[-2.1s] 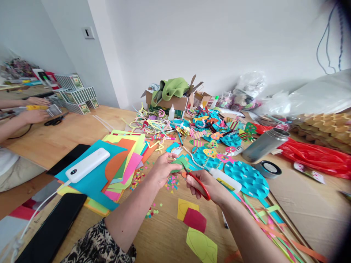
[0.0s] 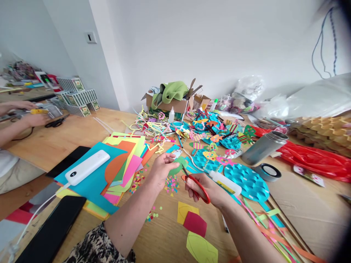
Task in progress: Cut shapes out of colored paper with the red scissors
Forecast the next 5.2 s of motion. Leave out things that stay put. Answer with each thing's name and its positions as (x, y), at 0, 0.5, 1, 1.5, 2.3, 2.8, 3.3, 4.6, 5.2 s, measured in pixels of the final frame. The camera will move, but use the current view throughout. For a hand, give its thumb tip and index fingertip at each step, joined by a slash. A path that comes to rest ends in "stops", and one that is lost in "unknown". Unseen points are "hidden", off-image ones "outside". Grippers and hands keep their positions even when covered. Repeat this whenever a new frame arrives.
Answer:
small green paper piece: (178, 167) (180, 171) (182, 171) (183, 171) (183, 172) (184, 174) (186, 172) (188, 177) (188, 177)
left hand: (181, 165)/(176, 157) (185, 165)/(178, 158) (185, 164)/(177, 158) (185, 165)/(176, 157) (182, 163)/(175, 157) (184, 166)/(177, 158) (183, 166)/(177, 159) (186, 168)/(180, 159) (187, 169)/(180, 159)
right hand: (183, 181)/(188, 191) (187, 175)/(188, 190) (190, 171)/(189, 189) (191, 172)/(190, 189) (189, 174)/(188, 191) (189, 174)/(190, 193) (194, 172)/(191, 191) (192, 177)/(187, 192) (192, 179)/(191, 191)

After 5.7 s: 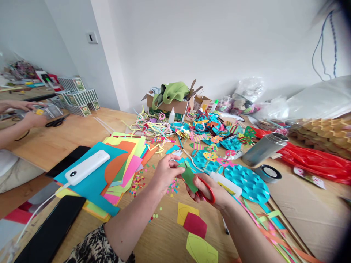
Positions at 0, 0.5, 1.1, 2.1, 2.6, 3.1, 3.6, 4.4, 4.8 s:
right hand: (192, 177)/(188, 191) (191, 177)/(190, 192) (190, 177)/(190, 192) (189, 178)/(191, 193) (188, 177)/(191, 190) (188, 177)/(191, 190) (186, 179)/(191, 190) stops

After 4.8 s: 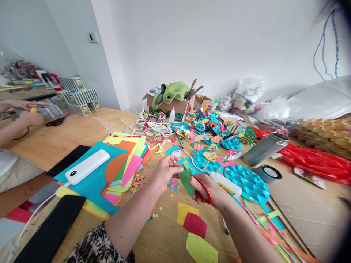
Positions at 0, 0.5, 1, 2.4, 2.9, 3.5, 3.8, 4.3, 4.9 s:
small green paper piece: (186, 180) (186, 180) (185, 180) (182, 181) (181, 181) (180, 181) (180, 181) (176, 179) (176, 179)

